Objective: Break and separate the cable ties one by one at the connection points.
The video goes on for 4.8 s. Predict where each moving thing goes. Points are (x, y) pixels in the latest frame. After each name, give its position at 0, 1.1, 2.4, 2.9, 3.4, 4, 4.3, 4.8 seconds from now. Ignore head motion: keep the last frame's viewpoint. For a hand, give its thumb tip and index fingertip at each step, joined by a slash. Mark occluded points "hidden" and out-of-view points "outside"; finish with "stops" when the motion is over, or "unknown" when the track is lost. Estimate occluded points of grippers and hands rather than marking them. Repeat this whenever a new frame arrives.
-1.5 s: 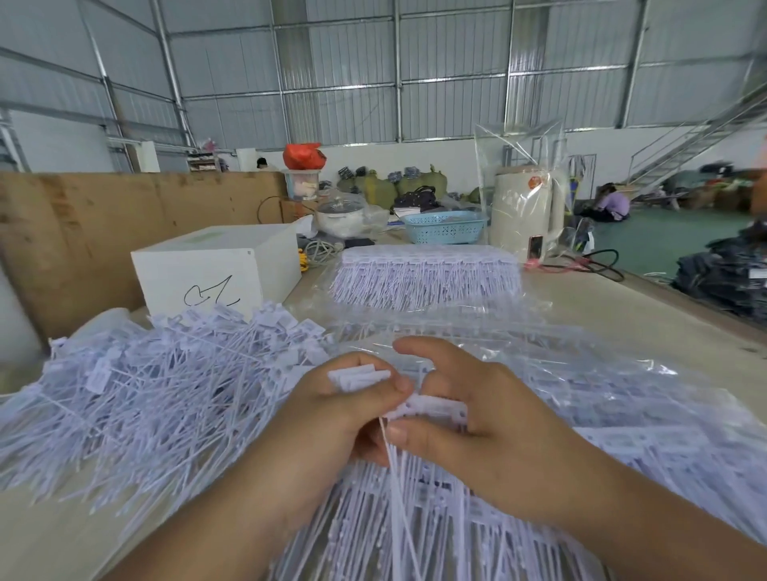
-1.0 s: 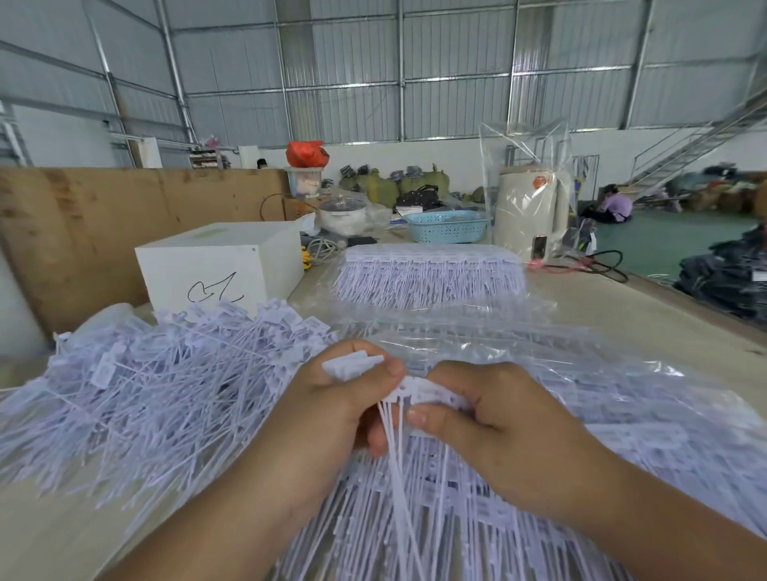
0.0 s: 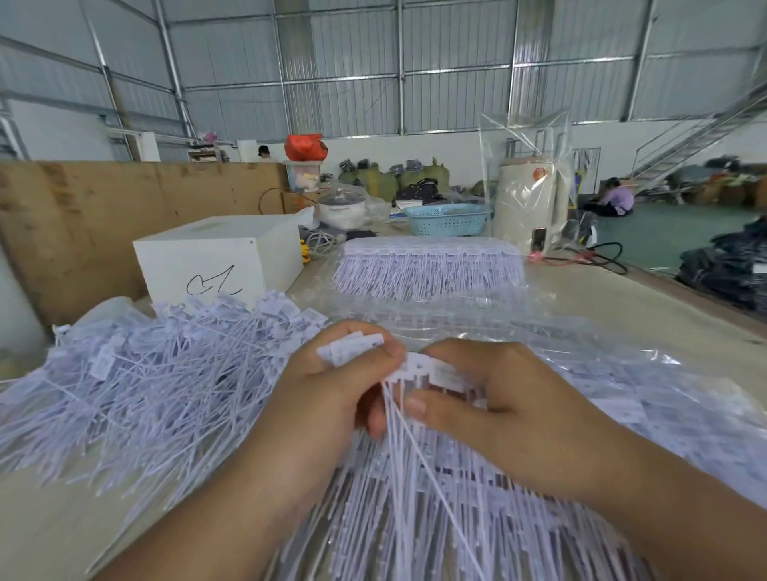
white cable tie strip: (393, 369) (385, 378) (309, 329) (371, 353) (309, 335) (359, 344) (366, 346) (305, 328)
left hand: (404, 352)/(398, 359) (449, 393)/(421, 374) (321, 298)/(307, 316) (417, 361)/(387, 344) (333, 314)/(330, 327) (400, 355)/(373, 329) (398, 357)/(371, 334) (333, 310)/(320, 314)
right hand: (404, 393)/(402, 391) (387, 418)/(388, 313) (428, 339)/(428, 336) (392, 390)/(390, 338) (489, 286)/(498, 332) (400, 376)/(404, 393) (413, 378)/(466, 413) (486, 280)/(489, 325)

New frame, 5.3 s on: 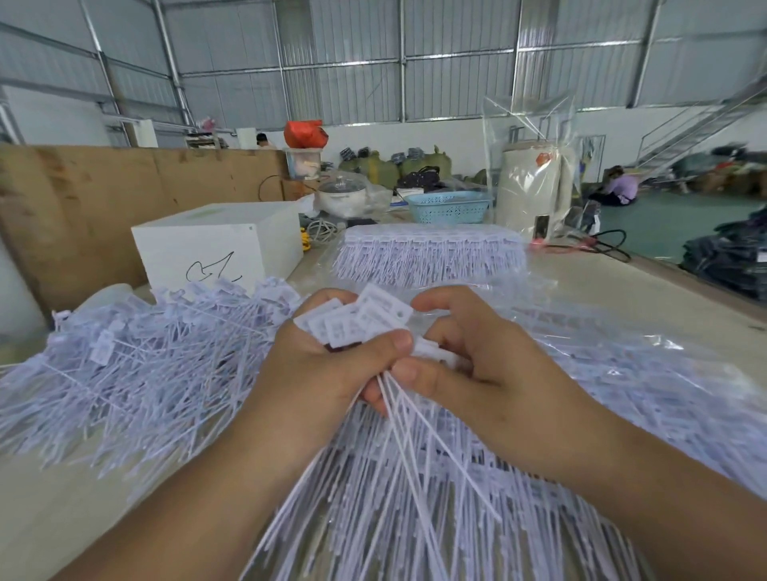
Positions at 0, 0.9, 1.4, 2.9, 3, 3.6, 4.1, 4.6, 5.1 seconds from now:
white cable tie strip: (372, 333) (361, 331) (366, 329) (400, 331) (405, 332) (343, 305) (305, 269) hidden hidden
left hand: (418, 342)/(377, 320) (385, 326)/(363, 320) (403, 335)/(378, 326) (439, 419)/(453, 342) (443, 410)/(456, 338) (409, 312)/(372, 300) (305, 326)/(323, 310) (348, 347)/(348, 294) (325, 332)/(336, 325)
right hand: (396, 361)/(400, 317) (491, 270)/(482, 304) (411, 325)/(406, 324) (380, 358)/(382, 320) (382, 349)/(390, 313) (339, 427)/(340, 433) (373, 393)/(369, 401) (412, 397)/(417, 362) (428, 399)/(428, 338)

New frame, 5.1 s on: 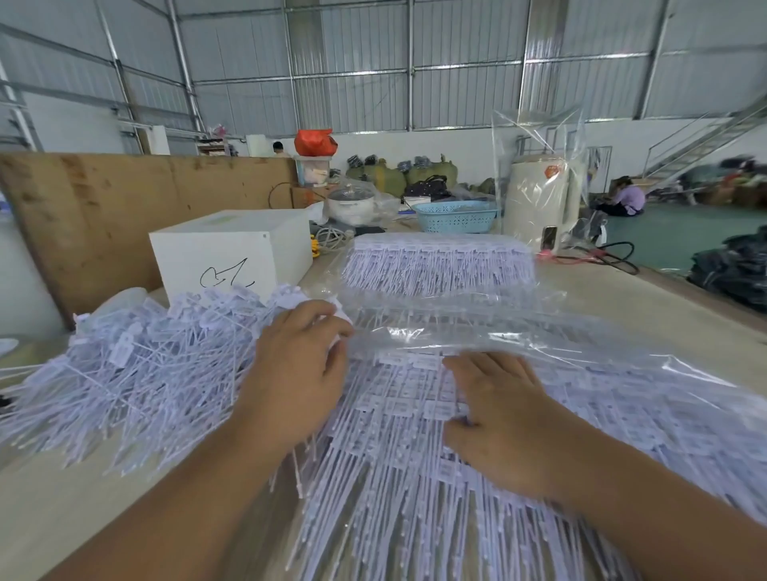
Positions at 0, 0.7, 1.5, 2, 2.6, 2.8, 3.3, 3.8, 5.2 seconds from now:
white cable tie strip: (461, 363) (437, 355) (419, 336) (404, 366) (408, 371) (414, 364) (425, 357) stops
left hand: (338, 339)/(349, 333) (394, 337)/(391, 342) (378, 307)/(380, 320) (380, 335)/(388, 357) (367, 361)/(350, 364) (413, 293)/(433, 342) (420, 350)/(424, 346) (396, 327)/(400, 341) (412, 343)/(409, 345)
right hand: (439, 408)/(439, 348) (453, 367)/(447, 358) (427, 321)/(473, 365) (434, 381)/(461, 406) (440, 388)/(471, 418) (416, 357)/(431, 380) (429, 352)/(471, 393) (431, 351)/(465, 383) (433, 355)/(483, 395)

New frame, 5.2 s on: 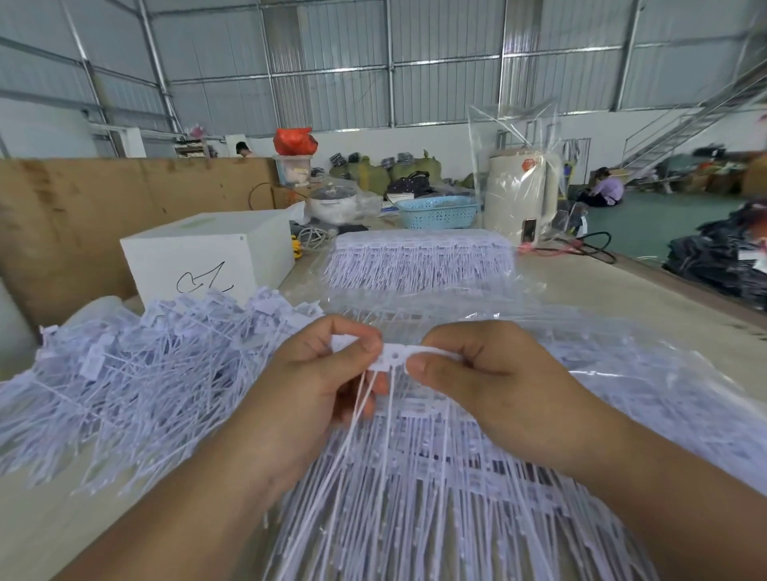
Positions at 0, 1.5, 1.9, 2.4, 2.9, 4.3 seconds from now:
white cable tie strip: (398, 359) (387, 367) (388, 367) (373, 337) (387, 357) (365, 353)
left hand: (384, 344)/(382, 346) (386, 350)/(391, 342) (392, 338)/(370, 333) (355, 300)/(360, 304) (381, 312)/(383, 312) (346, 319)/(335, 318)
right hand: (408, 354)/(457, 393) (401, 369)/(390, 307) (405, 379)/(429, 386) (392, 350)/(400, 358) (378, 379)/(381, 303) (409, 368)/(445, 397)

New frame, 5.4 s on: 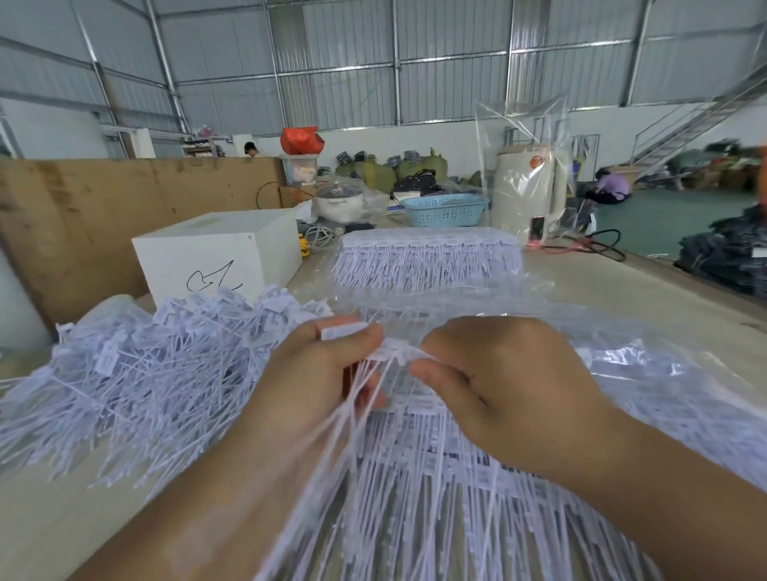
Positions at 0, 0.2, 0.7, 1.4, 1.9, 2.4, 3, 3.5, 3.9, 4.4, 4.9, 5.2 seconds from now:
white cable tie strip: (383, 352) (381, 360) (384, 339) (377, 356) (337, 341) (374, 340) (357, 342) (372, 328) (380, 330) (386, 337) (375, 340) (360, 338)
left hand: (386, 337)/(379, 331) (382, 340)/(372, 367) (410, 328)/(384, 300) (386, 347)/(362, 316) (329, 313)/(325, 321) (407, 346)/(365, 302) (369, 335)/(351, 313) (390, 324)/(371, 295) (404, 328)/(375, 288) (422, 349)/(388, 315) (380, 334)/(363, 311) (379, 336)/(355, 327)
right hand: (413, 360)/(463, 380) (414, 359)/(452, 389) (402, 381)/(393, 300) (415, 377)/(463, 398) (391, 348)/(411, 359) (398, 362)/(403, 313) (430, 380)/(465, 399) (432, 316)/(439, 290) (396, 370)/(400, 316) (394, 370)/(392, 368) (401, 373)/(426, 411) (446, 427)/(455, 406)

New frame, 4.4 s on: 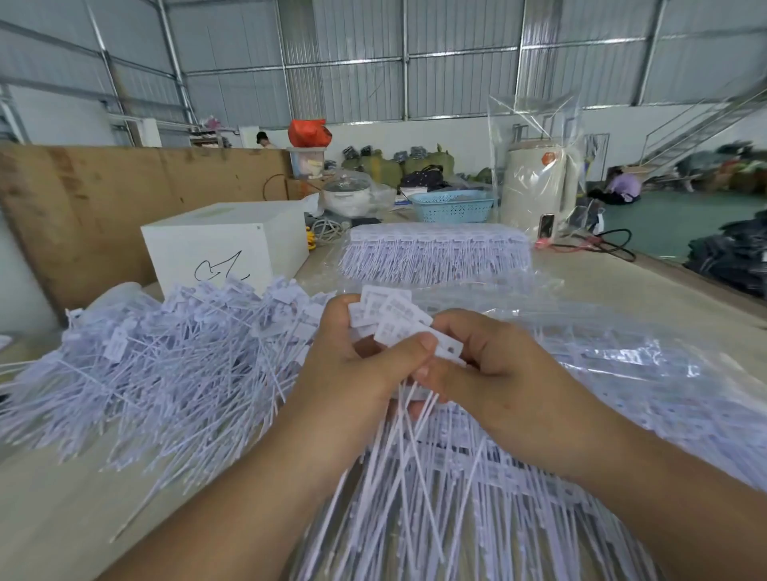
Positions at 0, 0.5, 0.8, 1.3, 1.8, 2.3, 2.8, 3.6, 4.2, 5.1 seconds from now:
white cable tie strip: (400, 328) (388, 331) (373, 328) (392, 308) (418, 325) (418, 322) (433, 335) hidden hidden hidden
white cable tie strip: hidden hidden hidden hidden hidden hidden hidden (429, 401) (425, 365) (430, 377)
left hand: (437, 341)/(402, 307) (393, 325)/(376, 302) (392, 328)/(368, 318) (415, 316)/(392, 291) (463, 348)/(432, 315) (456, 392)/(437, 301) (441, 411)/(427, 305) (300, 348)/(267, 345) (365, 344)/(360, 353) (429, 361)/(427, 374)
right hand: (408, 361)/(405, 360) (415, 365)/(439, 404) (457, 421)/(470, 399) (438, 313)/(461, 344) (431, 328)/(417, 349) (424, 318)/(417, 316) (425, 335)/(427, 316) (415, 402)/(407, 379) (452, 367)/(440, 371) (415, 382)/(459, 389)

